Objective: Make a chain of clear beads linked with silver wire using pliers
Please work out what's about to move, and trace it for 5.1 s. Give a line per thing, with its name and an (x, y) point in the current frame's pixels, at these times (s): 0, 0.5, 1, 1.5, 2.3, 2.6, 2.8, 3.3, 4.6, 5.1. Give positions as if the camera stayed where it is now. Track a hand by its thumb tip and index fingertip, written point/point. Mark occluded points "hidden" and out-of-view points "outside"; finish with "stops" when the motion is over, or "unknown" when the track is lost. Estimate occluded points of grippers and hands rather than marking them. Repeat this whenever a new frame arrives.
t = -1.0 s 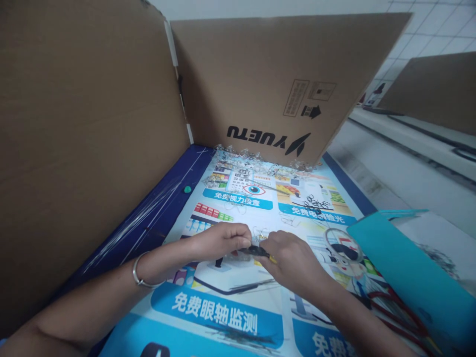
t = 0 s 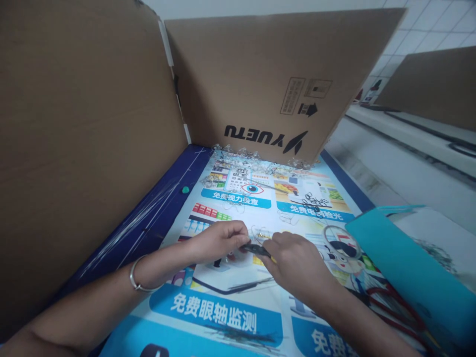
black pliers with yellow handles: (258, 250) (258, 252) (262, 244) (265, 231) (266, 232) (265, 233) (266, 231) (263, 233) (257, 240) (253, 241)
clear bead and silver wire chain: (237, 255) (240, 261) (240, 243) (240, 235) (247, 235) (249, 239) (249, 240) (250, 243) (242, 241) (240, 244)
left hand: (250, 238)/(247, 245) (250, 242)/(248, 251) (247, 231)/(245, 240) (235, 211)/(236, 223) (241, 222)/(242, 228) (242, 223)/(241, 235) (241, 223)/(241, 234) (247, 227)/(247, 234) (235, 220)/(236, 230) (233, 217)/(233, 227)
right hand: (262, 253)/(270, 256) (261, 257)/(270, 259) (265, 248)/(272, 249) (256, 241)/(254, 235) (255, 240)/(253, 239) (255, 240)/(254, 239) (256, 239)/(257, 240) (252, 241)/(255, 244) (252, 246)/(252, 249) (247, 248)/(249, 252)

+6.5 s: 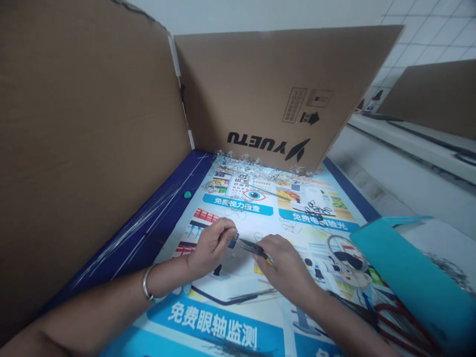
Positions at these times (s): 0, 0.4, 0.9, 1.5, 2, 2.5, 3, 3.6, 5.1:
black pliers with yellow handles: (257, 249) (256, 251) (256, 251) (258, 251) (255, 255) (255, 258) (256, 254) (256, 254) (252, 258)
left hand: (233, 230)/(235, 237) (237, 235)/(238, 240) (237, 236)/(239, 241) (233, 231)/(234, 239) (236, 238)/(237, 245) (235, 241)/(237, 248) (234, 234)/(235, 243) (234, 230)/(235, 240) (238, 247)/(239, 253)
right hand: (257, 255)/(256, 253) (259, 256)/(257, 254) (260, 256)/(257, 256) (254, 257)/(260, 264) (255, 259)/(256, 266) (252, 263)/(256, 271) (253, 259)/(260, 268) (252, 258)/(262, 268) (257, 264)/(253, 267)

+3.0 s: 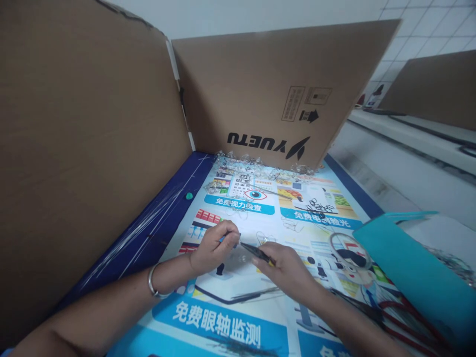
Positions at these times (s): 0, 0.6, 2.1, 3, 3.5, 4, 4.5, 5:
left hand: (235, 234)/(236, 242) (235, 230)/(237, 239) (239, 246)/(241, 252) (242, 237)/(239, 241) (239, 235)/(240, 241) (229, 231)/(230, 238) (235, 250)/(242, 251) (236, 252)/(242, 254)
right hand: (254, 258)/(262, 267) (253, 257)/(264, 267) (259, 263)/(256, 266) (260, 256)/(257, 260) (260, 253)/(257, 257) (260, 253)/(257, 254) stops

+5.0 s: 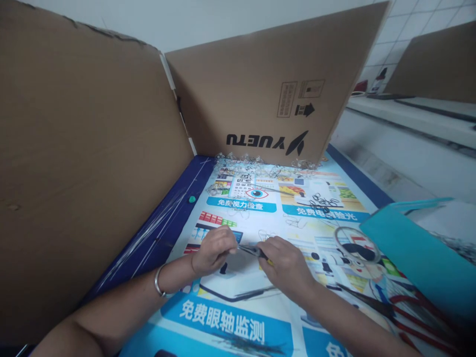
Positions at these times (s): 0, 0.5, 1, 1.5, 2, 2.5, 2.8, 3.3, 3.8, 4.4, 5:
black pliers with yellow handles: (257, 252) (256, 251) (258, 252) (257, 251) (295, 239) (291, 242) (289, 242) (279, 236) (277, 237) (280, 231) (275, 231)
left hand: (234, 250)/(240, 252) (234, 248)/(239, 252) (234, 248)/(239, 252) (235, 243)/(237, 249) (236, 221)/(236, 230) (236, 223)/(238, 231) (237, 224)/(242, 225) (236, 225)/(237, 230) stops
right hand: (263, 254)/(256, 251) (262, 255)/(255, 253) (261, 255)/(255, 255) (263, 255)/(259, 257) (302, 243)/(307, 244) (297, 245)/(302, 247) (295, 244)/(300, 246) (288, 238)/(290, 241) (292, 238)/(290, 243) (292, 232)/(294, 236) (291, 235)/(288, 238)

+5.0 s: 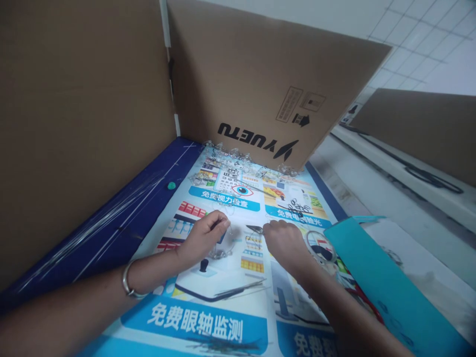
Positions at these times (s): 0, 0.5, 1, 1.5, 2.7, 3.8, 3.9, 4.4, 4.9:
black pliers with yellow handles: (259, 230) (252, 230) (252, 233) (253, 238) (253, 230) stops
clear bead and silver wire chain: (222, 250) (224, 256) (225, 257) (226, 258) (233, 236) (222, 246) (222, 246) (222, 248) (225, 249)
left hand: (228, 222)/(225, 229) (232, 222)/(234, 222) (232, 222)/(234, 224) (236, 228)/(237, 238) (232, 221)/(233, 229) (224, 215)/(224, 226) (224, 215)/(225, 226) (225, 216)/(227, 225) (234, 227)/(232, 230)
right hand: (274, 235)/(270, 237) (265, 233)/(262, 237) (256, 236)/(259, 241) (246, 246)/(253, 254) (251, 234)/(252, 242) (254, 234)/(256, 232) stops

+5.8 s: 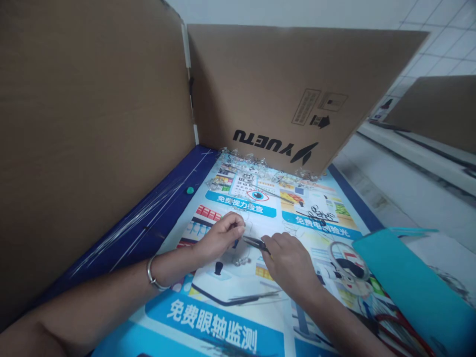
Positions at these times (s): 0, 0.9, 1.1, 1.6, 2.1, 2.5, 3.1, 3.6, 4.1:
black pliers with yellow handles: (258, 244) (258, 244) (257, 244) (258, 249) (267, 239) (268, 236) (246, 234) stops
clear bead and silver wire chain: (241, 256) (250, 245) (248, 245) (226, 248) (248, 244) (236, 248) (235, 264) (241, 267) (241, 268)
left hand: (245, 227)/(242, 232) (242, 239)/(248, 244) (240, 238)/(248, 243) (242, 226)/(240, 231) (252, 243)/(247, 247) (240, 234)/(245, 233) (234, 239)/(237, 243) (237, 240)/(243, 242) (242, 238)/(246, 241)
right hand: (266, 248)/(263, 243) (268, 250)/(267, 248) (268, 251)/(267, 250) (264, 256)/(264, 256) (261, 244)/(262, 243) (265, 238)/(265, 245) (249, 237)/(250, 240) stops

